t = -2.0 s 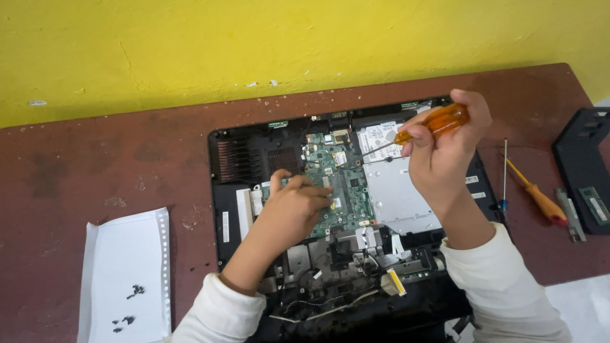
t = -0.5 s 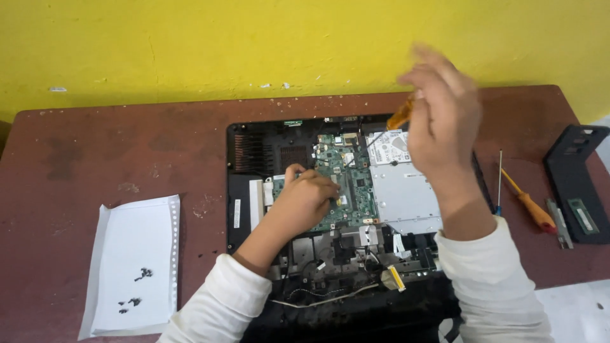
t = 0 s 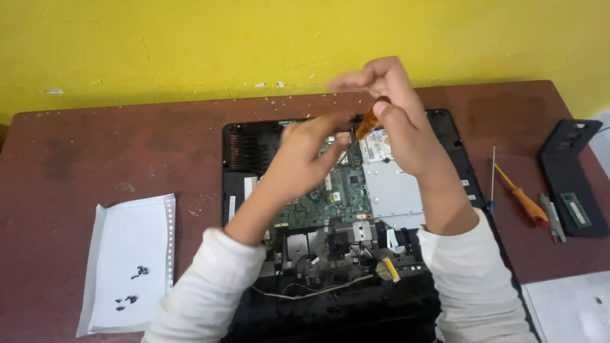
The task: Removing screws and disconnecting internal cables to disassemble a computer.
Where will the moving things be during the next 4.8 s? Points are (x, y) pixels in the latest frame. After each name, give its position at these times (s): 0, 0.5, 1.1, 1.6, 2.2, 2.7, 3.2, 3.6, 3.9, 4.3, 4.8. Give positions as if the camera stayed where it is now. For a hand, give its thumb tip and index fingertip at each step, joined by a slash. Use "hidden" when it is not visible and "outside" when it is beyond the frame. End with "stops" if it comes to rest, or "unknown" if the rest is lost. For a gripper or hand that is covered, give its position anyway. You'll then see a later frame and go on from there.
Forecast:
amber-handled screwdriver: (369, 122) (372, 93) (377, 89) (387, 93) (386, 102) (382, 102) (381, 102) (383, 99) (385, 105) (385, 109) (387, 109)
left hand: (346, 146)/(355, 125) (366, 120)/(371, 98) (362, 122)/(363, 104) (364, 119)/(375, 106) (371, 136)/(368, 116) (373, 136)/(370, 108) (371, 131)/(380, 110) (366, 126)/(377, 110) (371, 139)/(371, 107) (367, 127)/(374, 115) (368, 127)/(376, 118)
right hand: (380, 110)/(366, 83) (358, 94)/(368, 67) (368, 93)/(393, 51) (396, 84)/(404, 50) (372, 106)/(387, 66) (370, 107)/(386, 74) (388, 103)/(386, 74) (387, 98)/(389, 64) (371, 105)/(376, 73) (387, 107)/(378, 73) (389, 108)/(382, 74)

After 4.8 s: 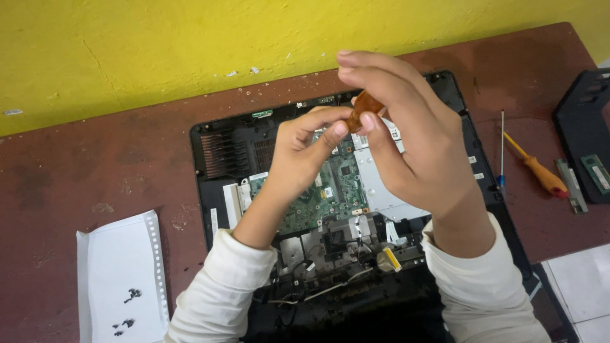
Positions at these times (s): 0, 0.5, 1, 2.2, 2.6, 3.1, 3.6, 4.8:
amber-handled screwdriver: (362, 110) (362, 107) (363, 110) (416, 137) (442, 217) (364, 221) (325, 204) (412, 155)
left hand: (346, 128)/(355, 115) (345, 127)/(353, 115) (345, 128)/(355, 116) (276, 184)/(290, 145) (276, 209)/(281, 198) (162, 254)/(157, 255) (153, 283)/(159, 275) (306, 147)/(316, 140)
right hand: (360, 113)/(346, 75) (362, 112)/(345, 74) (360, 115)/(346, 76) (458, 114)/(488, 63) (482, 192)/(533, 159) (390, 214)/(391, 168) (350, 192)/(353, 162) (380, 154)/(389, 142)

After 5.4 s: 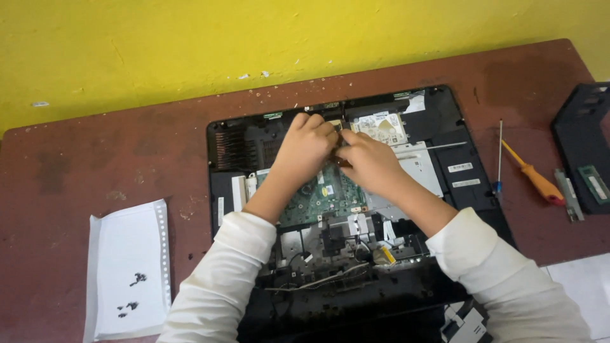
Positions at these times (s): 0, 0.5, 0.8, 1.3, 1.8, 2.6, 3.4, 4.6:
amber-handled screwdriver: (396, 154) (401, 147) (401, 146) (390, 148) (391, 144) (391, 146) (352, 145) (379, 151)
left hand: (330, 140)/(329, 142) (316, 143)/(316, 140) (314, 142)/(322, 139) (310, 133)/(319, 130) (308, 131)/(319, 127) (309, 135)/(317, 131) (319, 152)/(320, 128) (322, 165)/(316, 134)
right hand: (345, 170)/(345, 161) (350, 162)/(345, 159) (344, 159)/(337, 149) (338, 149)/(331, 140) (337, 148)/(330, 138) (336, 151)/(329, 138) (337, 128)/(337, 116) (349, 147)/(348, 131)

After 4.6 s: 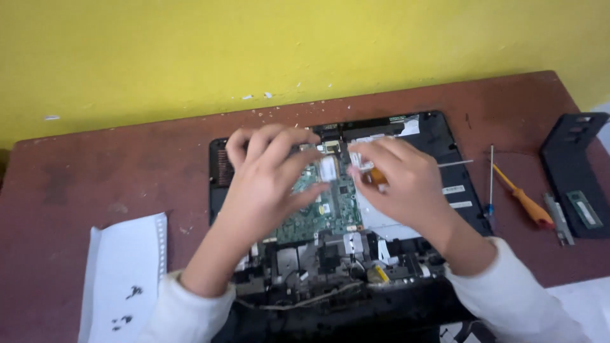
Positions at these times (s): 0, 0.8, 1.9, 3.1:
amber-handled screwdriver: (381, 175) outside outside outside
small wireless card with white label: (328, 170) (418, 323) (508, 305) (476, 322)
left hand: (326, 189)/(320, 159) (427, 334)/(414, 309) outside (363, 300)/(368, 301)
right hand: (352, 171)/(352, 156) outside/(515, 342) (509, 313)/(506, 316) (475, 326)/(471, 328)

